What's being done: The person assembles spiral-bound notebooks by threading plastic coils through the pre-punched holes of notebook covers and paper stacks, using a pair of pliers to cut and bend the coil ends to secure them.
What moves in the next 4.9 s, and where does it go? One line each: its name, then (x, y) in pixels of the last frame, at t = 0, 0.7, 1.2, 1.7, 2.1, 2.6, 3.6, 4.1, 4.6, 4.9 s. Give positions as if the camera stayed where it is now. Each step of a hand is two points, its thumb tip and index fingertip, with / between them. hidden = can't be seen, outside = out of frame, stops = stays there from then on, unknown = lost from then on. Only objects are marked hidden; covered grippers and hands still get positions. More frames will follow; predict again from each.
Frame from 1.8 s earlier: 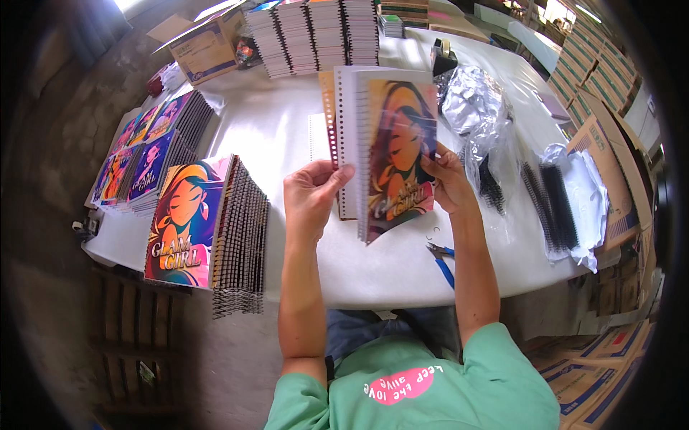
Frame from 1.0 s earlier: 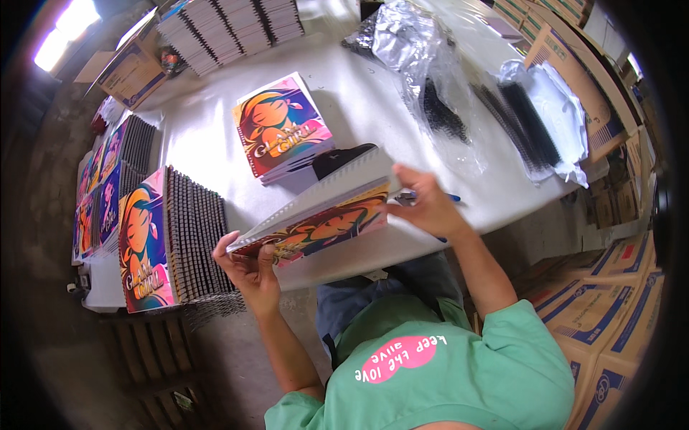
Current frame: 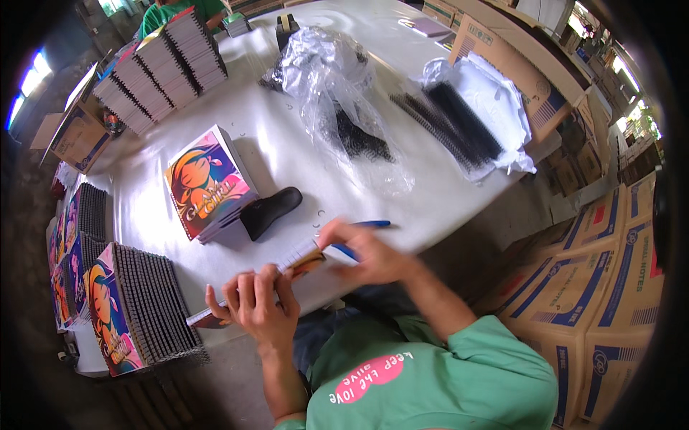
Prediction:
black spiral coil: hidden (422, 100) (397, 143) (338, 239) (333, 247) (341, 249) (343, 247) (332, 239) (329, 240) (334, 235)
left hand: (284, 270)/(274, 269) (290, 263)/(285, 246) (308, 256)/(290, 247) (315, 256)/(291, 242) (315, 263)/(293, 248) (319, 266)/(300, 265) (312, 261)/(279, 270) (309, 257)/(278, 257) (298, 263)/(283, 253) (308, 263)/(279, 246)
right hand: (339, 251)/(334, 227) (433, 90)/(419, 77) (443, 91)/(424, 62) (345, 232)/(328, 232) (340, 236)/(319, 246) (343, 236)/(330, 249) (350, 254)/(335, 241) (326, 248)/(323, 232) (320, 256)/(308, 237) (316, 254)/(311, 242)

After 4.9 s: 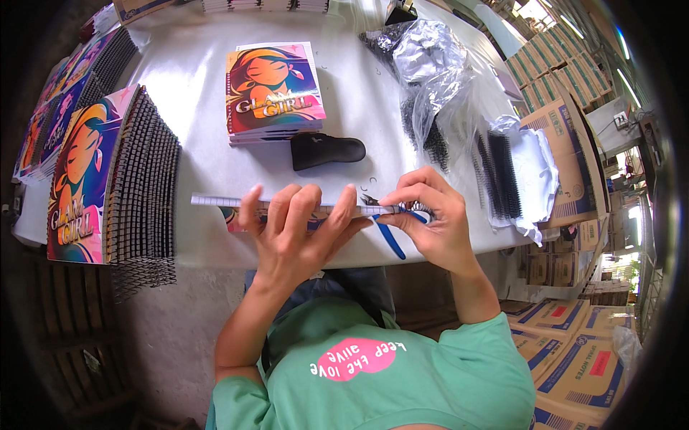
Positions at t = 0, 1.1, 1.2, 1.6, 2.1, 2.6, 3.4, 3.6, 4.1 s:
Glam Girl notebook: (307, 213) (303, 228) (305, 226) (303, 230) (301, 217) (301, 216) (311, 199) stops
black spiral coil: (415, 207) (394, 243) (429, 232) (416, 245) (421, 225) (412, 241) (381, 179) (373, 181) (382, 182)
black rubber pad: (327, 150) (451, 250) (399, 209) (366, 214) (412, 192) (369, 216) (345, 131) stops
left hand: (359, 221)/(353, 190) (364, 233)/(324, 233) (366, 233)/(324, 233) (367, 241)/(330, 198) (329, 223)/(278, 198) (337, 223)/(281, 205) (327, 199)/(296, 185) (325, 200)/(296, 188) (326, 204)/(298, 193)
right hand: (384, 217)/(388, 202) (422, 224)/(400, 213) (408, 221)/(392, 215) (390, 220)/(378, 217) (389, 200)/(377, 189) (374, 215)/(366, 209) (362, 185)/(365, 171) (352, 193)/(359, 180) (344, 202)/(343, 186)

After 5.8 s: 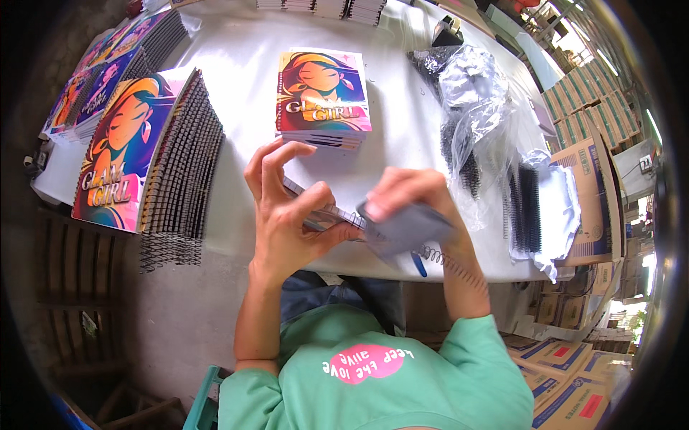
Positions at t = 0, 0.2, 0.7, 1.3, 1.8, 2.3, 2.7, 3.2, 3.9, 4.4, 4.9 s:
Glam Girl notebook: (339, 219) (341, 226) (349, 227) (356, 224) (352, 220) (327, 177) (327, 183) (319, 189) (87, 184) (103, 167) (135, 152)
black spiral coil: (433, 256) (428, 246) (407, 234) (380, 212) (368, 213) (334, 151) (341, 153) (327, 155) hidden (125, 211) (173, 176)
black rubber pad: (407, 228) (380, 218) (377, 165) (310, 171) (335, 144) (373, 161) stops
blue-handled pliers: (418, 261) (418, 261) (418, 261) (418, 261) (418, 261) (415, 244) (319, 260) (359, 252) (405, 244) stops
left hand: (356, 231)/(322, 207) (357, 234)/(316, 204) (346, 221)/(300, 184) (341, 218)/(272, 172) (314, 196)/(278, 186) (285, 200)/(269, 183) (293, 209)/(281, 189) (270, 203)/(241, 180) (38, 273)/(15, 268) (63, 239)/(74, 194) (71, 219)/(87, 192)
right hand: (392, 214)/(388, 206) (379, 207)/(371, 195) (380, 191)/(364, 179) (345, 177)/(322, 162) (362, 155)/(347, 134) (408, 249)/(423, 222) (330, 270)/(319, 227) (356, 263)/(353, 228) (283, 13)/outside (79, 189)/(50, 186) (204, 57)/(188, 75)

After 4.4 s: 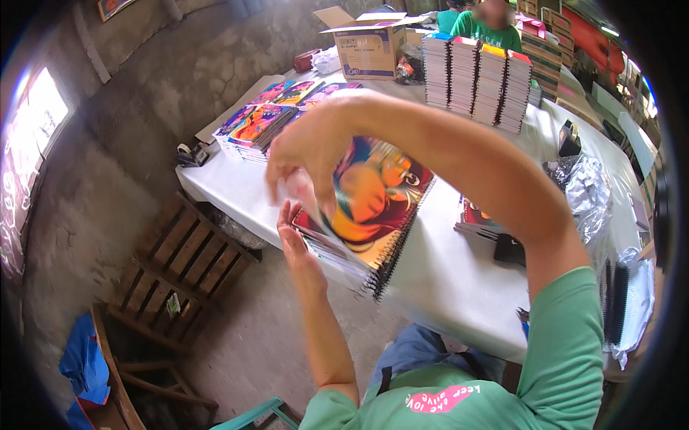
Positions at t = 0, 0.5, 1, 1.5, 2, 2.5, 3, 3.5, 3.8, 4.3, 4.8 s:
Glam Girl notebook: (476, 213) (476, 213) (476, 213) (495, 191) (511, 183) (521, 185) (541, 197) (553, 203) (497, 291) (495, 301) (514, 291)
black spiral coil: (404, 236) (401, 227) (405, 211) stops
left hand: (279, 229)/(286, 201) (285, 219)/(298, 207) (254, 252)/(264, 224) (485, 199)/(456, 186) (480, 184)/(470, 171) (477, 175)/(446, 164) (503, 193)/(499, 189) (512, 225)/(491, 199) (465, 287)/(456, 267) (492, 298)/(493, 278) (510, 305)/(515, 296)
right hand: (337, 204)/(284, 184) (423, 145)/(403, 153) (430, 146)/(440, 133) (502, 189)/(504, 195) (527, 184)/(526, 184) (534, 191)/(535, 186) (554, 207)/(555, 191) (564, 233)/(573, 219) (522, 311)/(531, 292) (496, 318)/(508, 303) (602, 264)/(606, 253)

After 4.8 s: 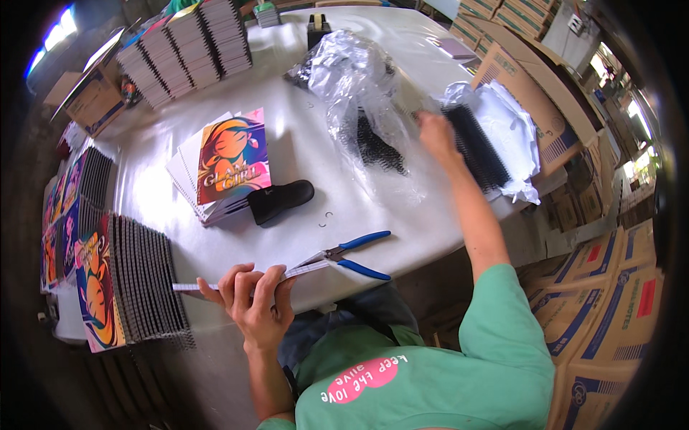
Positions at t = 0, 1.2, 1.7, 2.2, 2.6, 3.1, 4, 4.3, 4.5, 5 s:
Glam Girl notebook: (253, 282) (251, 277) (248, 273) (248, 278) (249, 285) (250, 292) (244, 284) (240, 286) (242, 284) (246, 287)
black spiral coil: (422, 118) (336, 252) (336, 255) (336, 253) (363, 267) (370, 276) (333, 259) (343, 244) (333, 253) (302, 269)
black rubber pad: (280, 201) (280, 201) (280, 201) (280, 201) (276, 198) (318, 255) (325, 231) (282, 253) (276, 263) (227, 239)
left hand: (288, 276)/(281, 267) (326, 258)/(294, 261) (326, 260)/(287, 254) (317, 266)/(278, 261) (314, 282)/(280, 282) (321, 280)/(283, 287) (287, 275)/(232, 270) (281, 277)/(227, 273) (279, 278)/(224, 273) (268, 280)/(211, 275)
right hand: (421, 121)/(420, 107) (337, 249)/(328, 250) (332, 275)/(332, 248) (346, 248)/(332, 249) (297, 202)/(283, 190) (341, 257)/(322, 256) (311, 251)/(292, 247) (291, 227)/(270, 230) (274, 236)/(259, 239) (263, 241)/(237, 246)

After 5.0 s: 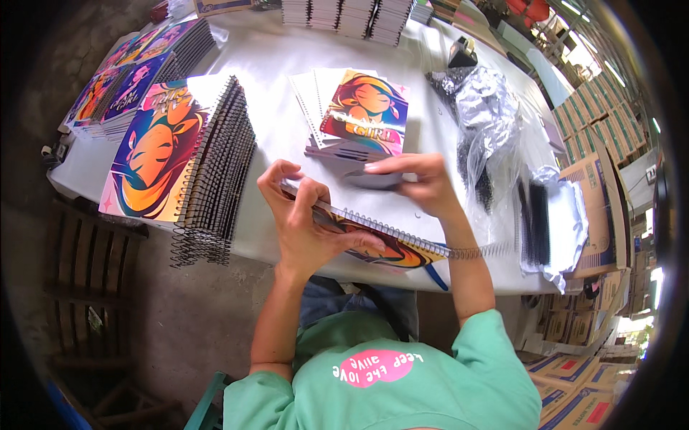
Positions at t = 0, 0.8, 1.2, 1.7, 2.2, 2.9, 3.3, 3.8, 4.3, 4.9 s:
Glam Girl notebook: (366, 231) (370, 229) (375, 234) (355, 192) (360, 194) (365, 211) (293, 221) (165, 150) (159, 146) (159, 146)
black spiral coil: (420, 242) (393, 218) (393, 224) (364, 173) (363, 178) (368, 168) (272, 131) (205, 182) (201, 156) (201, 156)
black rubber pad: (375, 178) (341, 187) (320, 191) (416, 189) stops
blue-handled pliers: (434, 269) (434, 269) (434, 269) (425, 252) (377, 265) (435, 251) (435, 248) (435, 245) stops
left hand: (379, 236)/(320, 201) (366, 225)/(297, 180) (363, 221)/(298, 184) (319, 201)/(305, 189) (328, 215)/(316, 193) (294, 212)/(236, 177) (138, 297)/(66, 266) (92, 191)/(115, 167) (88, 207)/(97, 192) (303, 99)/(297, 98)
right hand: (390, 199)/(373, 190) (368, 193)/(345, 175) (354, 192)/(329, 181) (424, 257)/(435, 227) (356, 267)/(368, 225) (417, 254)/(433, 229) (422, 147)/(430, 107) (209, 75)/(229, 67) (239, 55)/(243, 59) (372, 106)/(376, 105)

